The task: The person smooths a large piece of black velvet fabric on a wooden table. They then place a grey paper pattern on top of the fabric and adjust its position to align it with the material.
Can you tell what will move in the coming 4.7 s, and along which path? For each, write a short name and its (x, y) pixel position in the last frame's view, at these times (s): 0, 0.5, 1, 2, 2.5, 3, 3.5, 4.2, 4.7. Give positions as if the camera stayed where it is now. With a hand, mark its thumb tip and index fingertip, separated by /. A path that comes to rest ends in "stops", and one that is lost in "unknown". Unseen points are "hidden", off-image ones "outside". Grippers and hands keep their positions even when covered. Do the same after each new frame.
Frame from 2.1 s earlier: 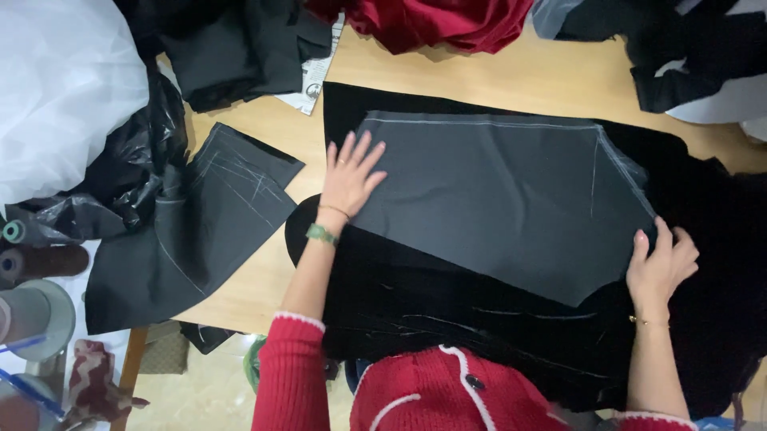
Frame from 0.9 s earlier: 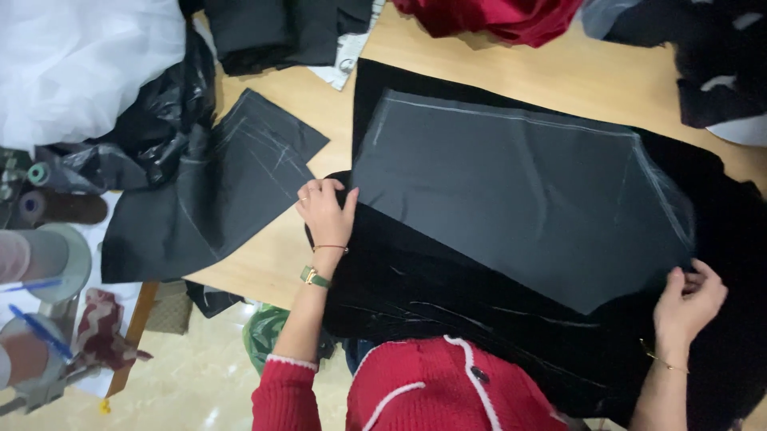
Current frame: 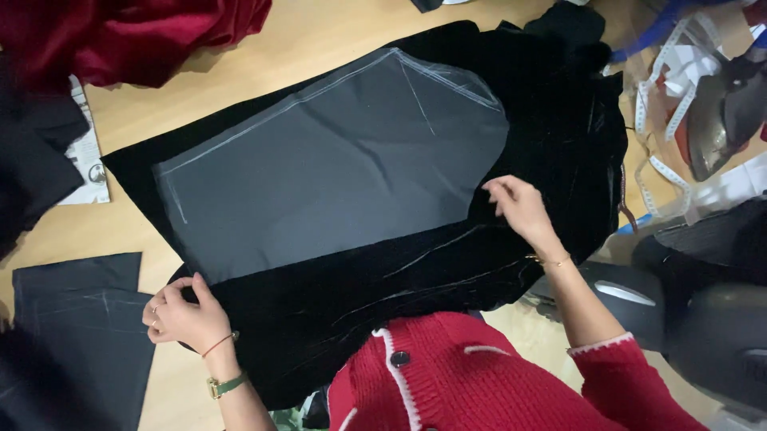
grey sleeve pattern piece with chalk lines: (339, 175) (338, 168) (330, 175) (325, 176) (318, 171) (323, 168) (332, 172) (328, 175) (338, 172)
left hand: (195, 276)/(193, 285) (190, 278)/(173, 281) (182, 287)/(168, 289) (205, 288)/(175, 288) (201, 296)/(172, 297) (176, 256)/(161, 259) (200, 240)/(160, 219) (167, 268)/(148, 258) (244, 262)/(218, 253)
right hand: (492, 186)/(486, 185) (472, 190)/(479, 190) (478, 183)/(496, 175) (279, 186)/(260, 173) (170, 148)/(146, 148) (291, 201)/(267, 180) (429, 184)/(427, 152) (476, 169)/(485, 143) (491, 152)/(494, 134)

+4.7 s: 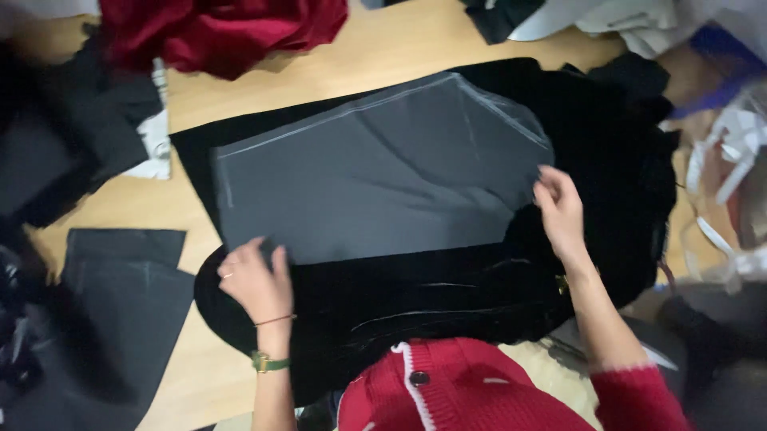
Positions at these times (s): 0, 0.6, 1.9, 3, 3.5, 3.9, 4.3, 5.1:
left hand: (281, 253)/(260, 241) (461, 276)/(466, 233) (459, 247)/(463, 237) (457, 243)/(459, 239) (461, 245)/(458, 239) (467, 252)/(460, 241) (380, 230)/(379, 216) (383, 222)/(371, 219)
right hand: (538, 186)/(544, 168) (484, 84)/(482, 74) (521, 136)/(524, 120) (569, 151)/(563, 140) (531, 192)/(535, 178) (531, 185)/(536, 171) (509, 105)/(512, 93) (459, 89)/(467, 88)

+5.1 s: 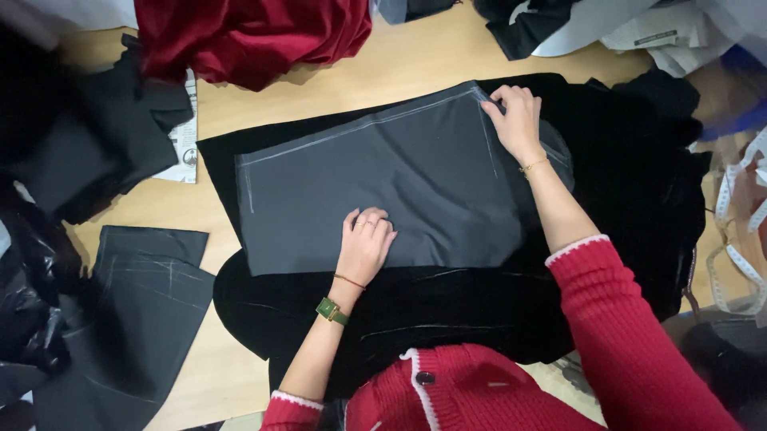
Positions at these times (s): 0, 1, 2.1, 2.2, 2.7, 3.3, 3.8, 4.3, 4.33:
left hand: (400, 233)/(388, 230) (393, 212)/(372, 180) (437, 220)/(432, 188) (435, 202)/(428, 170) (433, 171)/(426, 136) (410, 122)/(394, 92) (415, 103)/(406, 97) (399, 101)/(398, 84) (401, 107)/(398, 88)
right hand: (482, 103)/(491, 102) (517, 95)/(523, 97) (540, 120)/(541, 108) (511, 107)/(510, 90) (463, 100)/(469, 87) (455, 97)/(460, 85) (460, 93)/(458, 80) (486, 61)/(488, 62) (488, 64)/(489, 60)

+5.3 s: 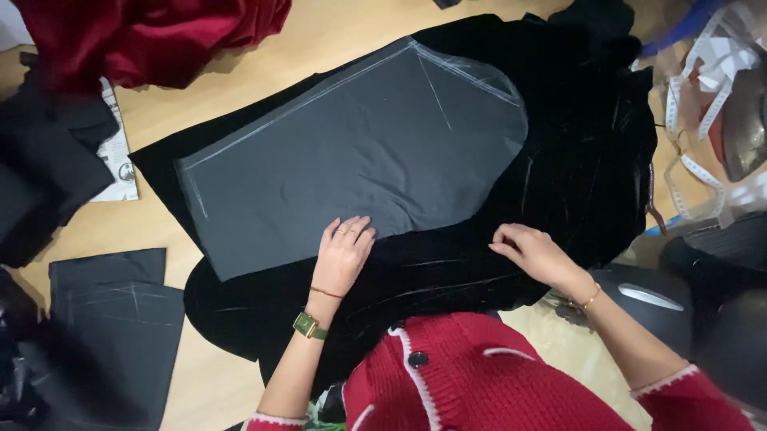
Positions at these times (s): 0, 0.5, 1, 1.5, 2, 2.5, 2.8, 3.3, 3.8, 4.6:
left hand: (373, 241)/(372, 232) (370, 240)/(370, 234) (370, 240)/(370, 235) (372, 239)/(372, 231) (364, 245)/(363, 238) (371, 246)/(361, 234) (368, 245)/(360, 238) (377, 257)/(370, 248) (241, 284)/(229, 289) (208, 271)/(209, 280)
right hand: (490, 247)/(495, 249) (464, 227)/(450, 212) (470, 210)/(461, 205) (473, 199)/(465, 194) (471, 215)/(464, 209) (503, 179)/(504, 157) (511, 157)/(530, 126) (485, 140)/(498, 103) (435, 180)/(431, 148) (373, 243)/(368, 239)

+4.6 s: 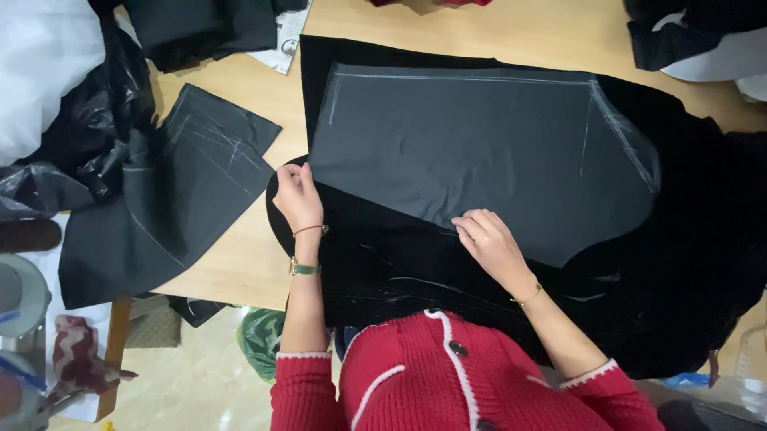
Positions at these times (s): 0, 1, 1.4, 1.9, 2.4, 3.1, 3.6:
left hand: (305, 166)/(300, 174) (326, 106)/(318, 113) (324, 103)/(314, 107) (329, 122)/(323, 136) (322, 122)/(321, 132) (323, 127)/(314, 130) (316, 128)/(306, 128)

